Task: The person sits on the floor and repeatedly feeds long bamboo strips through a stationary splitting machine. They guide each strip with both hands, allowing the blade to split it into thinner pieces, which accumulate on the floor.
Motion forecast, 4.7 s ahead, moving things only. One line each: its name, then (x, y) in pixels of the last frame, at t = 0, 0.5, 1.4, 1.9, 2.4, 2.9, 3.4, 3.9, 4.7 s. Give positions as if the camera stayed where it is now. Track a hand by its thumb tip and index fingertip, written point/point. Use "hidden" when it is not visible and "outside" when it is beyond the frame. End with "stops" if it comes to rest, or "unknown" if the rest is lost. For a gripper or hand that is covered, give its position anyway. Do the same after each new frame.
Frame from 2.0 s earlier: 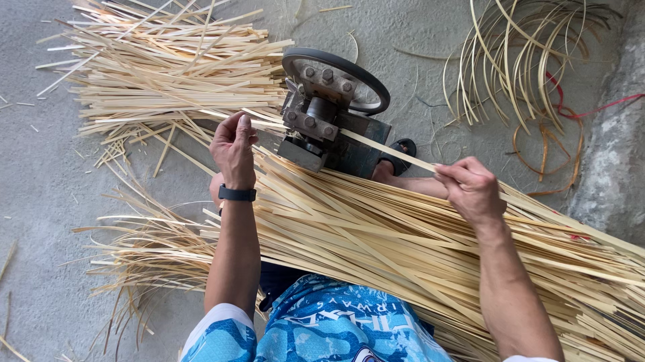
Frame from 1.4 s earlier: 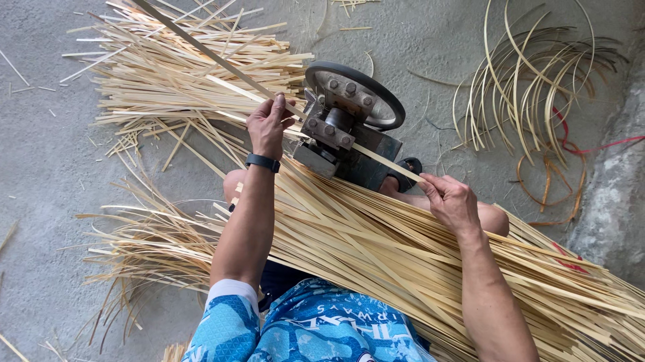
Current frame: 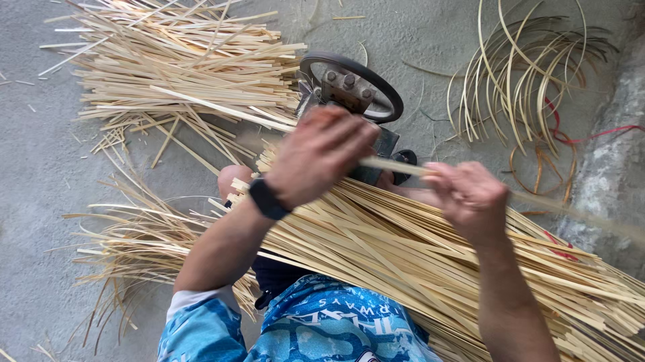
long bamboo strip: (433, 173) (468, 196) hidden hidden hidden hidden hidden hidden hidden
long bamboo strip: hidden hidden (460, 198) (390, 152) (278, 90) hidden hidden hidden hidden
long bamboo strip: hidden hidden hidden hidden hidden (440, 182) (358, 133) hidden hidden
long bamboo strip: hidden hidden hidden hidden hidden hidden hidden (472, 210) (383, 156)
left hand: (362, 152)/(374, 131) (255, 107)/(251, 99) (255, 113)/(254, 106) (271, 113)/(270, 109) (263, 115)/(263, 112) (273, 118)/(273, 114) stops
right hand: (426, 175)/(431, 161) (424, 182)/(426, 171) (446, 198)/(445, 195) (401, 171)/(402, 161) (416, 196)/(414, 196) (433, 179)/(437, 176) (400, 195)/(402, 194) (460, 205)/(461, 200) (412, 186)/(413, 179)

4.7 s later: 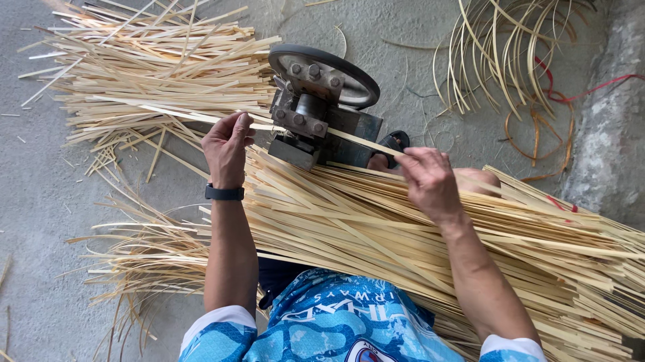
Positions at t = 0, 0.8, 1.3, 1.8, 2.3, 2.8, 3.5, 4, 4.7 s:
long bamboo strip: hidden (483, 183) (369, 151) hidden hidden hidden hidden hidden hidden
long bamboo strip: hidden hidden hidden (426, 167) (380, 153) hidden hidden hidden hidden
long bamboo strip: hidden hidden hidden hidden hidden (467, 182) (250, 101) (151, 68) (160, 54)
left hand: (244, 118)/(247, 115) (240, 120)/(242, 118) (250, 114)/(247, 108) (248, 115)/(246, 109) (246, 116)/(245, 110) (251, 115)/(249, 110) (253, 98)/(261, 100) (213, 81)/(223, 80) (194, 92)/(213, 89)
right hand: (401, 171)/(401, 163) (469, 179)/(472, 180) (392, 181)/(397, 161) (427, 171)/(431, 163) (418, 187)/(431, 169) (464, 185)/(468, 179) (423, 183)/(432, 170) (415, 196)/(419, 193) (462, 188)/(462, 180)

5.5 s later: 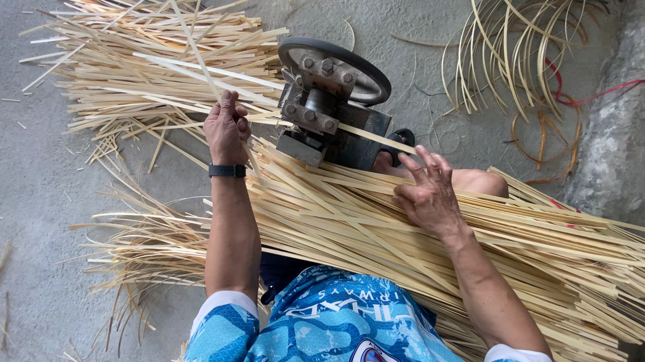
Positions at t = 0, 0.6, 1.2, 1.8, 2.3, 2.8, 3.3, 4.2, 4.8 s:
long bamboo strip: (202, 65) (200, 48) (190, 0) (201, 20) (199, 25) (198, 29) (196, 29) (203, 37) (194, 39)
long bamboo strip: hidden (423, 158) (348, 133) hidden hidden hidden hidden hidden hidden
long bamboo strip: hidden hidden hidden (393, 153) (352, 134) hidden hidden hidden hidden
long bamboo strip: hidden hidden hidden hidden hidden (455, 223) (472, 185) (346, 136) hidden
left hand: (225, 92)/(237, 96) (234, 92)/(241, 100) (248, 103)/(259, 112) (254, 104)/(262, 111) (250, 105)/(260, 113) (251, 106)/(258, 113) (249, 105)/(257, 111) (254, 106)/(260, 111) (249, 105)/(254, 110)
right hand: (393, 201)/(400, 193) (427, 161)/(429, 157) (400, 204)/(401, 199) (394, 163)/(396, 154) (408, 201)/(410, 194) (410, 214)/(414, 204) (435, 183)/(439, 171) (412, 202)/(414, 200) (412, 211)/(414, 203)

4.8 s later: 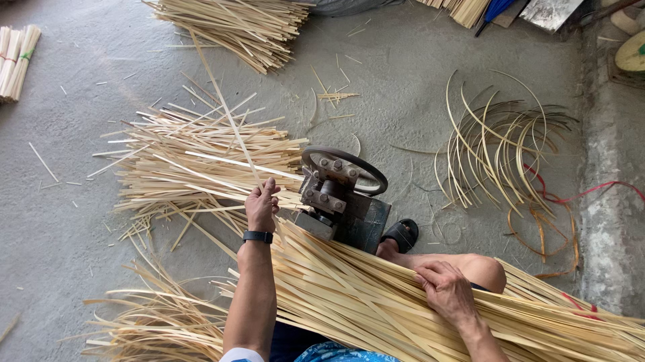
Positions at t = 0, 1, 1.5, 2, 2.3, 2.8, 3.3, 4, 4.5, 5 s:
long bamboo strip: (235, 129) (228, 139) (241, 142) (255, 152) (244, 162) (239, 154) (245, 158) (239, 161) (243, 162) (235, 165)
long bamboo strip: hidden (488, 259) (405, 228) (281, 160) hidden hidden hidden hidden hidden hidden
long bamboo strip: hidden hidden hidden (475, 267) (492, 251) (402, 223) (281, 158) hidden hidden hidden
left hand: (271, 179)/(274, 183) (258, 176)/(262, 178) (276, 171)/(276, 171) (262, 165)/(269, 170) (251, 169)/(261, 167) (252, 170)/(261, 168) (255, 169)/(263, 169) (251, 170)/(257, 170) (255, 170)/(262, 172) (249, 174)/(256, 175)
right hand: (414, 278)/(415, 270) (495, 262)/(497, 262) (426, 242)/(428, 234) (427, 256)/(430, 253) (483, 250)/(486, 250) (403, 228)/(405, 220) (418, 260)/(421, 255) (451, 275)/(451, 273) (459, 246)/(461, 242) (468, 240)/(471, 237)

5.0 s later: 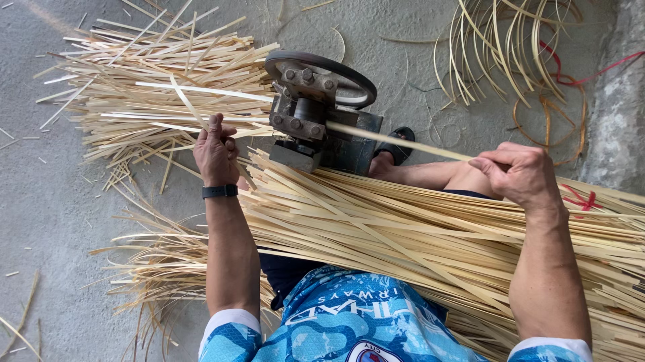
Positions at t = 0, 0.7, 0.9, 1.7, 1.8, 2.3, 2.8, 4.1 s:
long bamboo strip: (192, 109) (193, 104) (195, 100) (199, 101) (205, 101) (211, 98) (201, 100) (165, 51)
long bamboo strip: (479, 161) (330, 127) (330, 127) hidden hidden hidden hidden hidden
long bamboo strip: hidden hidden hidden (488, 165) (462, 163) (334, 134) hidden hidden
long bamboo strip: hidden hidden hidden (475, 181) (475, 181) (471, 184) (499, 164) hidden
left hand: (211, 117)/(221, 118) (213, 112)/(220, 114) (217, 110)/(224, 110) (225, 113)/(228, 116) (231, 112)/(235, 113) (236, 109)/(241, 110) (226, 109)/(231, 111) (202, 74)/(202, 67)
right hand: (472, 160)/(476, 156) (435, 178)/(442, 167) (426, 188)/(427, 184) (496, 160)/(503, 163) (460, 162)/(465, 162) (428, 183)/(429, 173) (498, 162)/(510, 163) (412, 181)/(415, 167)

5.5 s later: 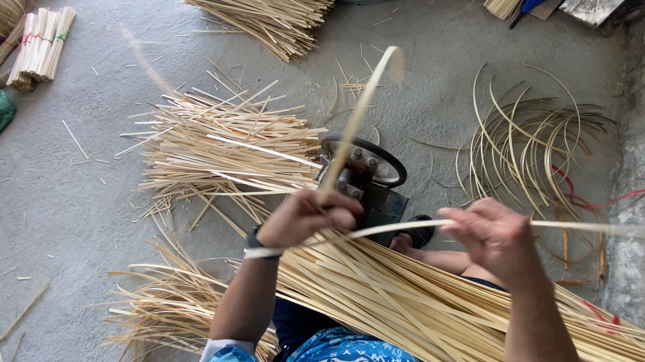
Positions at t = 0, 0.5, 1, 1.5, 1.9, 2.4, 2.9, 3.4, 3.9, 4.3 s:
long bamboo strip: (358, 116) (193, 162) (201, 184) (200, 191) (210, 190) (213, 191) (235, 184) (240, 185) (259, 169) (258, 167)
long bamboo strip: (453, 222) (486, 247) (401, 205) (348, 176) hidden hidden hidden hidden hidden hidden
long bamboo strip: hidden hidden hidden hidden (501, 248) (408, 207) hidden hidden hidden hidden
long bamboo strip: hidden hidden hidden hidden hidden hidden (476, 273) (503, 256) (425, 229) (363, 195)
left hand: (340, 217)/(350, 210) (223, 171)/(245, 173) (230, 189)/(247, 190) (225, 194)/(236, 187) (233, 192)/(245, 189) (240, 195)/(247, 192) (265, 197)/(271, 196) (269, 192)/(273, 193) (287, 178)/(291, 180) (288, 181)/(291, 184)
right hand: (441, 229)/(441, 214) (462, 246)/(468, 241) (449, 234)/(449, 229) (447, 266)/(445, 263) (500, 247)/(506, 248) (413, 249)/(413, 243) (436, 267)/(436, 261) (492, 260)/(493, 252) (434, 242)/(434, 234) (438, 269)/(446, 256)

